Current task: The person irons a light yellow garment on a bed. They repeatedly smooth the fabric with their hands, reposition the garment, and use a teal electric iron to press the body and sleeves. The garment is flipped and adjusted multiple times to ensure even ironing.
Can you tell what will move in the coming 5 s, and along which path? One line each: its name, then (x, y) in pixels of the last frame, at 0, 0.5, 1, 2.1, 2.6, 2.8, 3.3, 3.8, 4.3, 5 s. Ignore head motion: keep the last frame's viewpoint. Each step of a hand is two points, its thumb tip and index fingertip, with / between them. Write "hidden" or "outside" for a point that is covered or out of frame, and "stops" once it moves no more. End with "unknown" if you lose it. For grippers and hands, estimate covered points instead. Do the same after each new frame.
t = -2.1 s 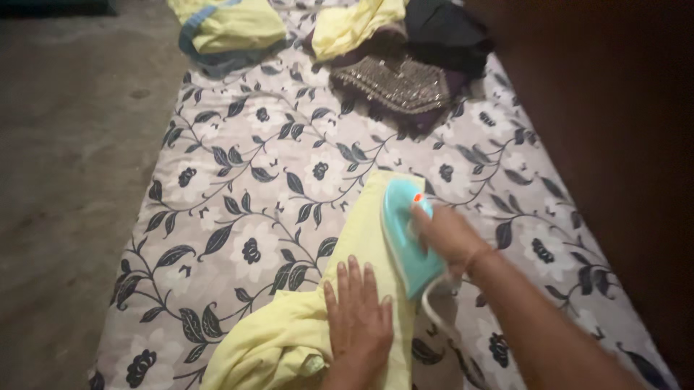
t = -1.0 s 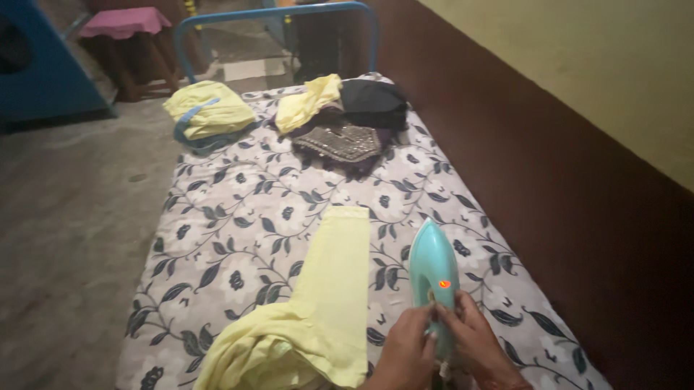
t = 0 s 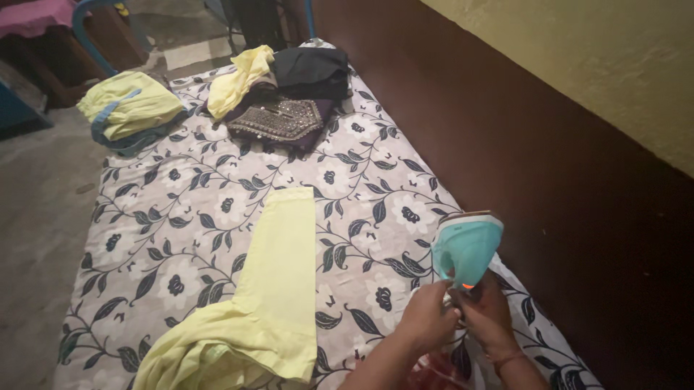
teal electric iron: (466, 255) (458, 265) (428, 274) stops
light yellow embroidered kurta: (252, 325) (252, 325) (231, 332) (224, 326) (225, 329) (206, 327) (183, 352) (159, 358) outside (127, 321)
left hand: (455, 312)/(452, 282) (421, 323)/(420, 300) (264, 344)/(269, 324) (78, 355)/(86, 333) outside/(101, 389) outside outside outside outside outside
right hand: (452, 291)/(459, 270) (449, 300)/(474, 296) (305, 364)/(314, 357) (222, 352)/(188, 321) outside outside outside outside outside (261, 190)/(260, 164)

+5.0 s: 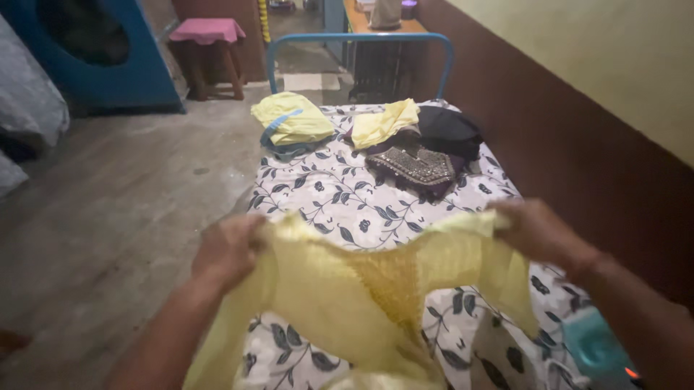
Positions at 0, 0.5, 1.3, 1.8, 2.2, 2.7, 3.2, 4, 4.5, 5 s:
light yellow embroidered kurta: (358, 309) (373, 239) (350, 262) (351, 281) (348, 263) (373, 175) (383, 203) (382, 201) (361, 234) (354, 259)
left hand: (258, 241)/(266, 219) (353, 249)/(333, 241) (308, 275)/(316, 271) (282, 292)/(298, 299) (275, 244)/(282, 244) (312, 166)/(286, 162) (360, 251)/(343, 243) (370, 229)/(371, 232) (341, 318)/(338, 296) (321, 365)/(330, 345)
right hand: (490, 234)/(487, 212) (434, 224)/(441, 212) (390, 278)/(383, 266) (425, 288)/(396, 281) (416, 244)/(410, 247) (439, 162)/(445, 154) (450, 172)/(459, 162) (438, 260)/(429, 247) (424, 288)/(429, 268) (403, 326)/(406, 316)

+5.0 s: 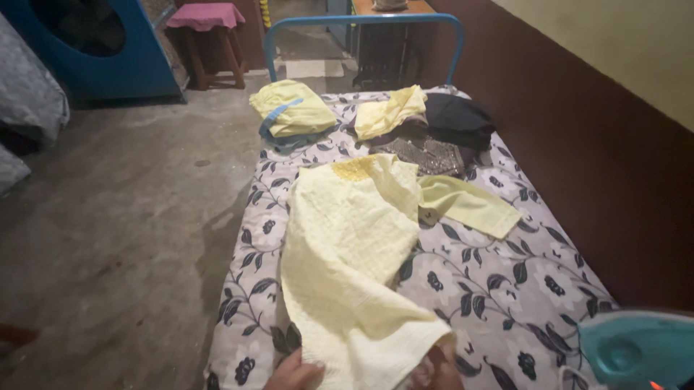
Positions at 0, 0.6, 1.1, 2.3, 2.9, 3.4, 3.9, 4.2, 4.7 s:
light yellow embroidered kurta: (352, 255) (353, 251) (359, 248) (372, 235) (356, 239) (345, 246) (342, 261) stops
left hand: (318, 365)/(328, 343) (324, 351)/(326, 330) (324, 331)/(331, 320) (215, 270)/(231, 260) (183, 236)/(205, 222) (157, 286)/(166, 273) (204, 327)/(208, 316) (236, 344)/(219, 346) (255, 337)/(253, 320)
right hand: (404, 327)/(408, 315) (382, 347)/(384, 320) (380, 356)/(393, 305) (559, 242)/(555, 231) (612, 203)/(609, 186) (557, 204)/(557, 188) (422, 358)/(428, 347) (386, 376)/(381, 364) (390, 376)/(352, 381)

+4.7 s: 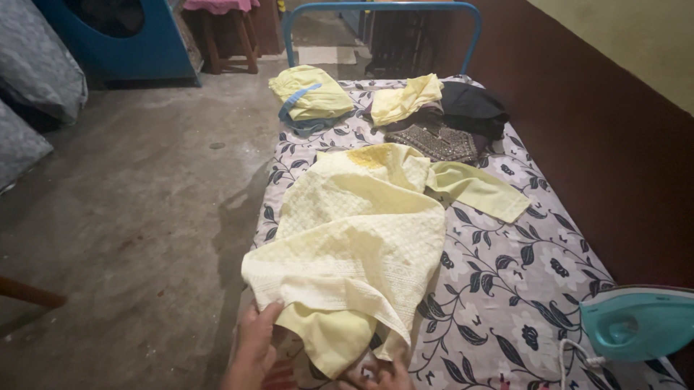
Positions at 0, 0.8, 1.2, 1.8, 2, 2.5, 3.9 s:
light yellow embroidered kurta: (358, 241) (369, 223) (384, 228) (385, 225) (385, 223) (386, 219) (387, 228)
left hand: (280, 304)/(277, 290) (271, 257)/(285, 256) (333, 267)/(340, 281) (349, 257)/(343, 273) (352, 269)/(351, 256) (337, 329)/(354, 317) (342, 208)/(337, 175)
right hand: (402, 348)/(366, 352) (462, 259)/(461, 248) (386, 318)/(414, 271) (410, 283)/(393, 266) (411, 274)/(394, 261) (459, 242)/(442, 225) (411, 306)/(344, 295)

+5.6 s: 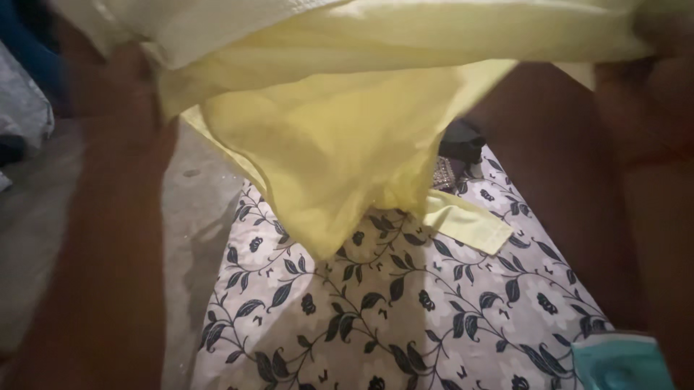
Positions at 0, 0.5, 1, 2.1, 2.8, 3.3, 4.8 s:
light yellow embroidered kurta: (347, 119) (361, 257) (356, 293) (358, 307) (343, 281) (341, 277) (365, 272)
left hand: (151, 70)/(131, 33) (255, 324)/(255, 305) (233, 376)/(227, 358) outside/(225, 364) (262, 328)/(233, 304) (228, 320)/(221, 319) (298, 240)/(290, 232)
right hand: (501, 108)/(490, 98) (507, 310)/(508, 302) (498, 387)/(493, 370) outside (413, 284)/(432, 272) (445, 274)/(448, 281) (421, 233)/(429, 220)

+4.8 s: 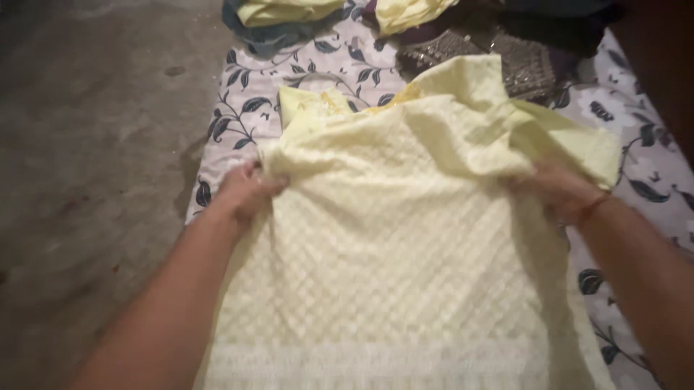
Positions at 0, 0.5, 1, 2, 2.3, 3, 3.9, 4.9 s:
light yellow embroidered kurta: (396, 233) (391, 206) (402, 221) (416, 273) (403, 272) (402, 270) (394, 268) (400, 252)
left hand: (287, 179)/(276, 161) (274, 144)/(225, 102) (250, 330)/(217, 302) outside outside outside outside (156, 348)/(132, 305)
right hand: (497, 173)/(508, 149) (502, 134)/(536, 109) (566, 334)/(593, 329) outside/(584, 383) outside outside outside (688, 371)/(676, 328)

